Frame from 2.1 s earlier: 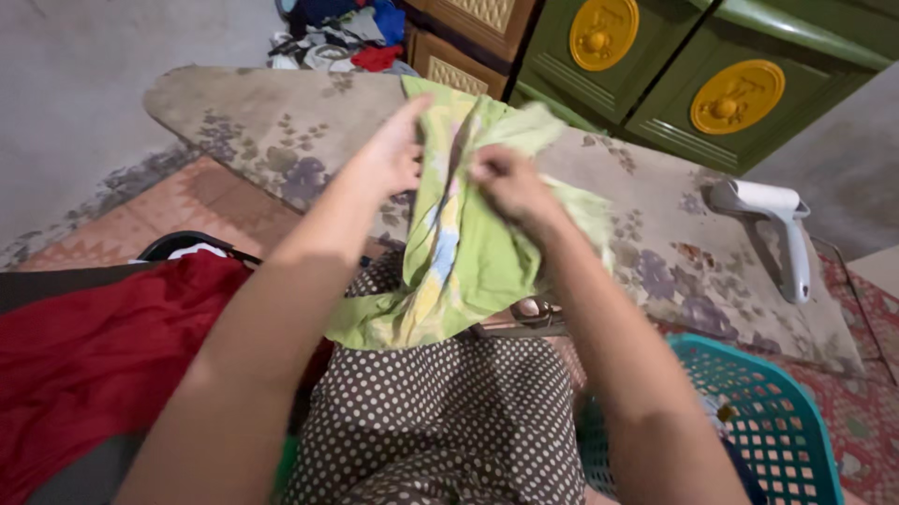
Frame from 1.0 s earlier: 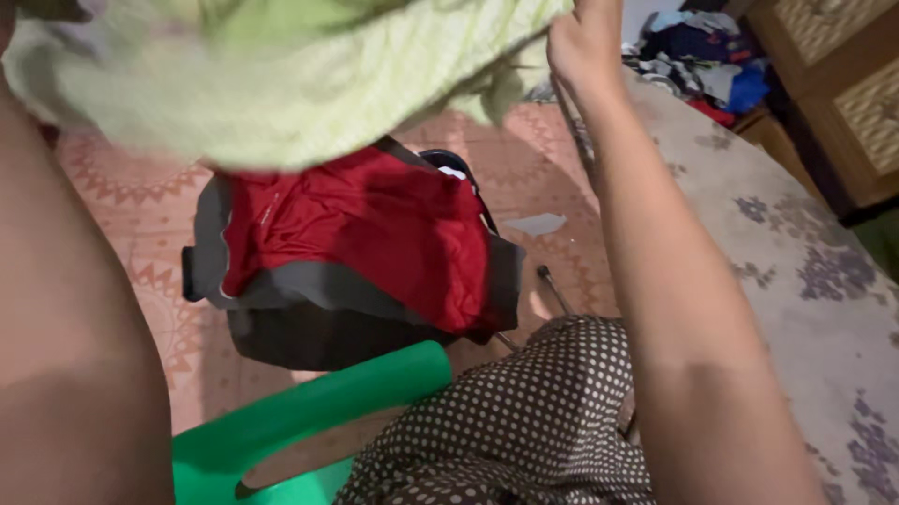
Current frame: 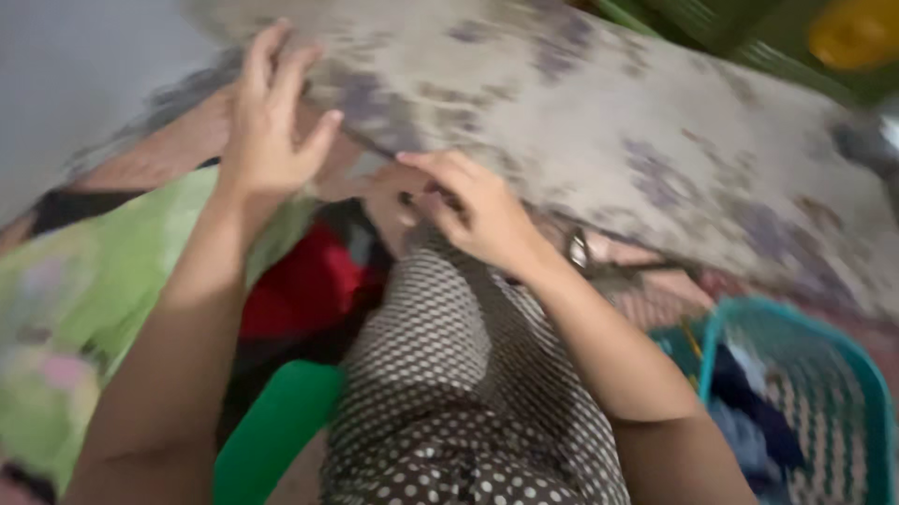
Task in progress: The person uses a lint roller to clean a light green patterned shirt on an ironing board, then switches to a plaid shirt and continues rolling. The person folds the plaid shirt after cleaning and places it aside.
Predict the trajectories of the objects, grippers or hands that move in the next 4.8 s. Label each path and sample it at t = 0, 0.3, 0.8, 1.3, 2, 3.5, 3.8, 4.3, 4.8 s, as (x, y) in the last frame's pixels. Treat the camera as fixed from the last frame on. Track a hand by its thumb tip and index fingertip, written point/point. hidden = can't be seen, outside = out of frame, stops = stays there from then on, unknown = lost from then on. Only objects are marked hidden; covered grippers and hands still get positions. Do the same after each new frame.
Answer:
teal laundry basket: (787, 407) (787, 407) (652, 253) (654, 284) (666, 309) (657, 328) (662, 344) (640, 342) (650, 342)
bunch of navy and blue clothes: (744, 421) (744, 421) (744, 421) (744, 421) (668, 299) (600, 331) stops
bunch of mustard and patterned clothes: hidden hidden (730, 229) (730, 229) (730, 229) (730, 229) (730, 229) (730, 229) (698, 268)
left hand: (332, 119)/(311, 59) (531, 218)/(552, 191) (544, 293)/(567, 267) (545, 310)/(544, 276) (532, 310)/(535, 298) (641, 266)/(665, 213) (651, 261)/(673, 223) (616, 253)/(652, 224) (621, 256)/(659, 230)
right hand: (431, 197)/(416, 158) (652, 187)/(669, 168) (588, 320)/(593, 326) (547, 361)/(539, 351) (684, 335)/(699, 325) (740, 427)/(746, 433) (735, 433)/(744, 439) (634, 334)/(656, 322) (573, 343)/(583, 349)

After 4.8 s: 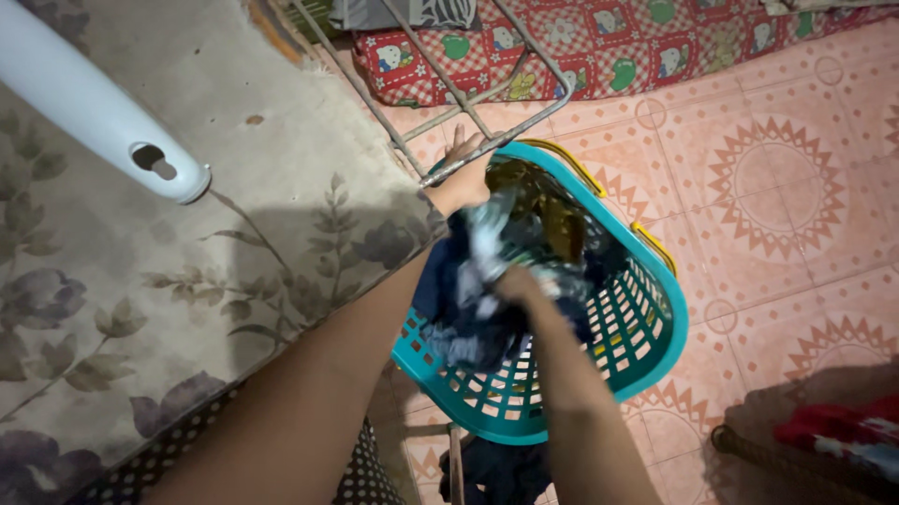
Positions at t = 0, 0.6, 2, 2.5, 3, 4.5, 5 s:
teal laundry basket: (537, 288) (536, 284) outside stops
plaid garment: hidden hidden (556, 282) (469, 287) (485, 328) hidden hidden
bunch of mustard and patterned clothes: (520, 238) (527, 229) (692, 323) outside stops
left hand: (478, 187)/(502, 135) (490, 191)/(511, 144) (501, 249)/(495, 197) (405, 267)/(397, 231) (447, 295)/(464, 233) unknown
right hand: (485, 285)/(500, 282) (522, 255)/(574, 212) (605, 280)/(585, 271) (453, 288)/(461, 271) (513, 246)/(503, 218) unknown

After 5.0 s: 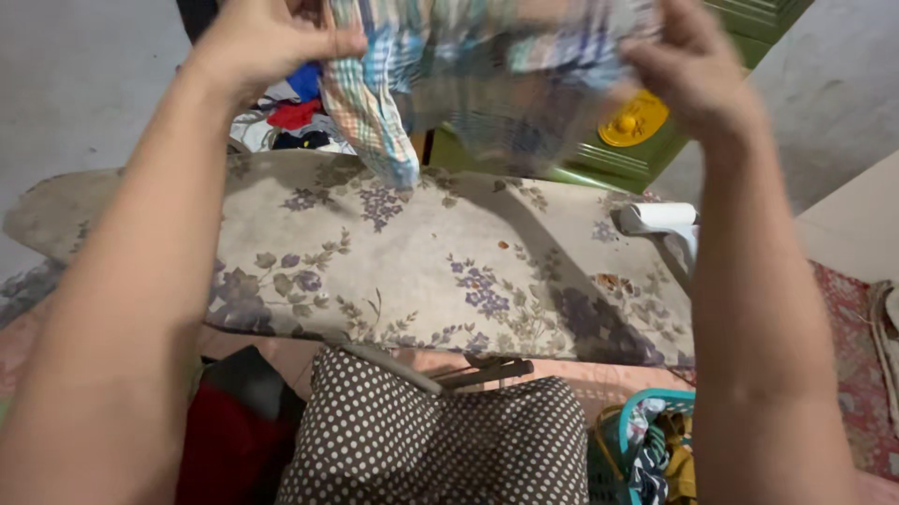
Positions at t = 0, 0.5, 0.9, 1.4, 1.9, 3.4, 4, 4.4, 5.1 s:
plaid garment: (485, 77) (565, 102) (452, 225) (454, 243) (439, 244) (439, 244) (440, 250) (404, 293) (402, 286)
white lint roller: (667, 227) (667, 227) (667, 227) (667, 227) (602, 244) (587, 283) (659, 255) stops
left hand: (361, 46)/(355, 32) (415, 39)/(399, 22) (393, 210)/(366, 195) (382, 271)/(356, 238) (369, 257)/(346, 251) (351, 269)/(347, 240) (345, 307)/(352, 297) (350, 286)/(348, 269) (429, 259)/(424, 229)
right hand: (627, 46)/(631, 22) (707, 64)/(703, 60) (535, 258)/(530, 229) (608, 268)/(630, 247) (644, 246)/(639, 256) (602, 277)/(608, 287) (578, 307)/(557, 295) (543, 288)/(557, 288) (527, 277)/(524, 266)

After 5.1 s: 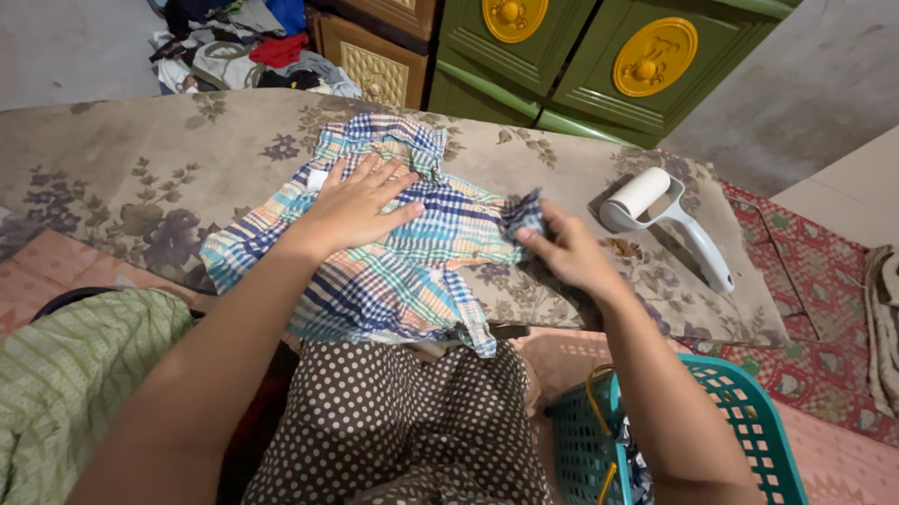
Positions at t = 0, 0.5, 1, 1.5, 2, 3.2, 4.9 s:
plaid garment: (386, 238) (392, 237) (390, 241) (388, 243) (389, 242) (390, 252) (483, 13)
white lint roller: (667, 213) (667, 213) (667, 213) (667, 213) (667, 213) (351, 192) (650, 247)
left hand: (419, 210)/(414, 176) (418, 207)/(416, 173) (431, 231)/(415, 168) (435, 236)/(416, 164) (438, 240)/(416, 166) (298, 176)/(274, 181) unknown
right hand: (523, 232)/(521, 221) (576, 187)/(566, 192) (545, 227)/(540, 201) (537, 217)/(538, 194) (543, 254)/(542, 202) (383, 190)/(392, 204) (630, 82)/(641, 62)

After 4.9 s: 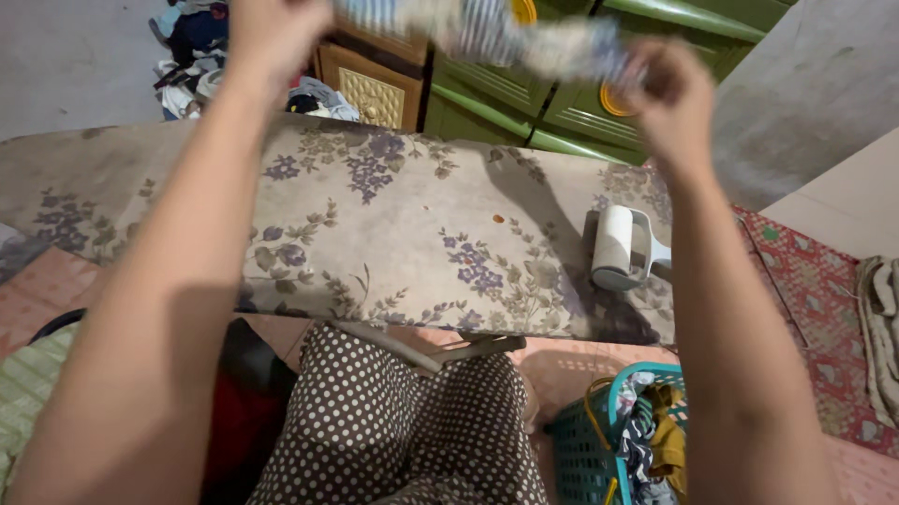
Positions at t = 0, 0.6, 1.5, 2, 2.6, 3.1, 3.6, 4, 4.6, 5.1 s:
plaid garment: (478, 31) (424, 202) (415, 193) (405, 197) (420, 202) (381, 256) (379, 235) (362, 242) stops
white lint roller: (635, 250) (635, 250) (440, 202) (575, 227) (652, 231) (652, 231) (652, 231) (655, 231) (340, 187) (546, 250)
right hand: (619, 94)/(628, 75) (569, 291)/(568, 282) (471, 201)/(477, 209) (600, 226)/(598, 231) (608, 263)/(597, 247) (520, 274)/(516, 268) (530, 278)/(530, 270) (659, 239)/(685, 222) (370, 189)/(373, 183) (569, 247)/(567, 247)

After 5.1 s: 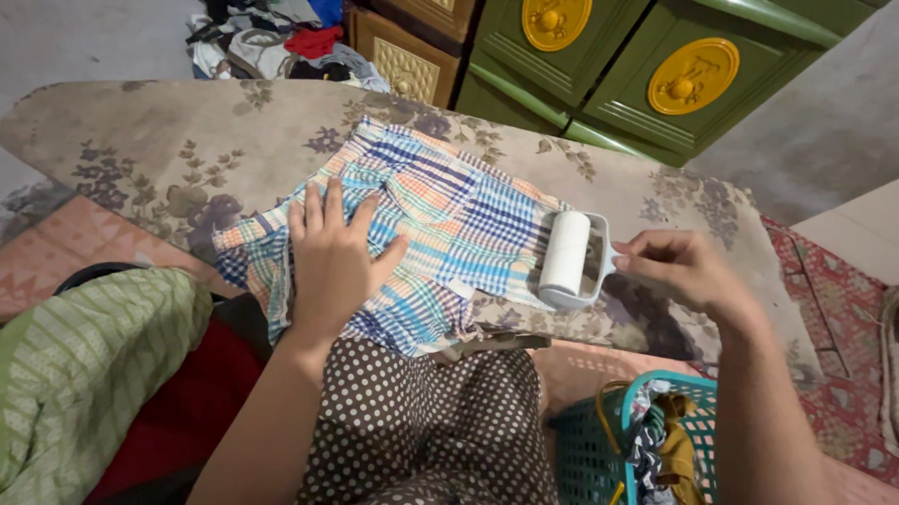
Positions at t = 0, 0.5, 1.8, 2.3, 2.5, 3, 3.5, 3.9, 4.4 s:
plaid garment: (400, 231) (400, 231) (423, 163) (408, 166) (472, 161) (446, 127) (498, 121) (521, 101) (482, 140)
white lint roller: (590, 261) (559, 246) (690, 255) stops
left hand: (403, 240)/(371, 196) (398, 235)/(370, 192) (319, 102)/(317, 92) (378, 111)/(408, 96) (385, 146)/(416, 148) (400, 63)/(436, 39) (442, 98)/(427, 70) (479, 110)/(492, 106) (448, 142)/(469, 143)
right hand: (611, 259)/(607, 258) (587, 247)/(583, 244) (528, 55)/(508, 60) (483, 140)/(432, 168) (582, 110)/(510, 94) (523, 116)/(522, 119) (599, 82)/(587, 92) (612, 88)/(597, 99) (482, 178)/(469, 161)

